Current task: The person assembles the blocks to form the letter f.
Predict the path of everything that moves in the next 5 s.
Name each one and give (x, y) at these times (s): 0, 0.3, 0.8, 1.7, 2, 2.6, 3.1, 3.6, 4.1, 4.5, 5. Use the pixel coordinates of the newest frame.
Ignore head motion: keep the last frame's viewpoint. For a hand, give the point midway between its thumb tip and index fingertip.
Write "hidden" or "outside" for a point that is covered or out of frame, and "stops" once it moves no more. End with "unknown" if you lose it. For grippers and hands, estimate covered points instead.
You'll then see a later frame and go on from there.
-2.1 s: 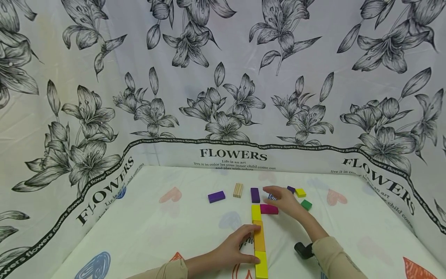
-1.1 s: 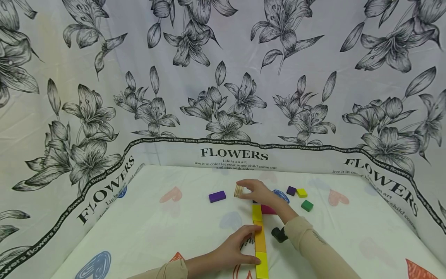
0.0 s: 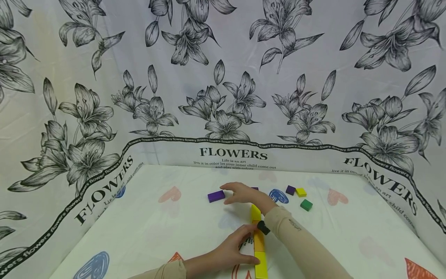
purple rectangular block: (216, 196) (216, 196) (217, 198) (223, 202) (223, 203) (233, 199) (239, 205) (241, 207) stops
right hand: (217, 196) (216, 198) (217, 203) (222, 204) (223, 203) (233, 199) (240, 206) (242, 209) (242, 210) (243, 208) (248, 192)

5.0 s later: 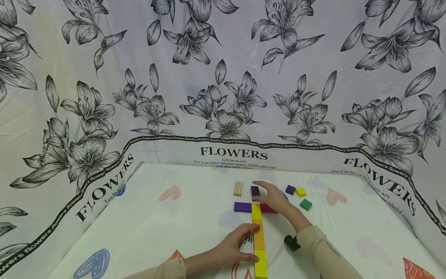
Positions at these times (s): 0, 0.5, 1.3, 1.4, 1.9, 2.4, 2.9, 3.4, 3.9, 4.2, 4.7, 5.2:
natural wood block: (238, 189) (238, 189) (238, 189) (238, 189) (238, 189) (238, 189) (238, 189) (238, 189) (238, 189) (242, 184) (252, 180) (255, 183)
right hand: (249, 191) (252, 193) (251, 193) (251, 193) (251, 196) (252, 196) (242, 188) (236, 189) (234, 189) (239, 184) (250, 180) (252, 183)

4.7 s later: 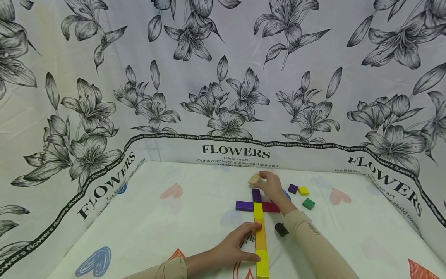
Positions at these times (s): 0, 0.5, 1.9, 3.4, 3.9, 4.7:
small purple square block: (293, 189) (293, 189) (293, 189) (293, 188) (293, 187) (280, 181)
right hand: (252, 179) (254, 182) (257, 183) (283, 185) (290, 188) (277, 181)

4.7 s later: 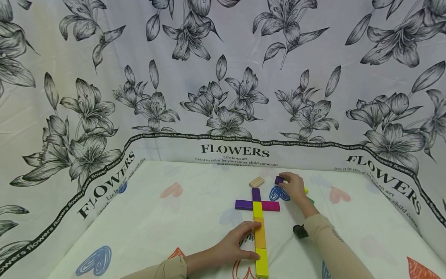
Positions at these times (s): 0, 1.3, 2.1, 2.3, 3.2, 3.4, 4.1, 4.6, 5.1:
small purple square block: (279, 180) (269, 178) stops
small yellow square block: (306, 191) (306, 191) (306, 191) (306, 191) (306, 191) (306, 191) (302, 188) (288, 182) (277, 179)
right hand: (276, 180) (266, 177) (265, 178) (266, 176) (288, 182) (294, 186) (300, 190) (285, 182) (275, 178)

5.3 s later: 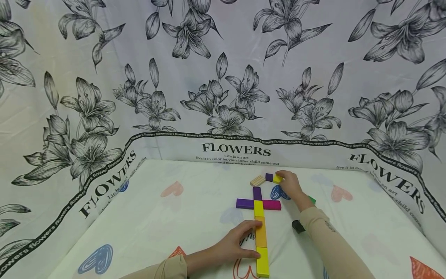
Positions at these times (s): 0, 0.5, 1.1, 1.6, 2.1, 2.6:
right hand: (275, 178) (275, 178) (287, 182) (301, 198) (304, 199) unknown

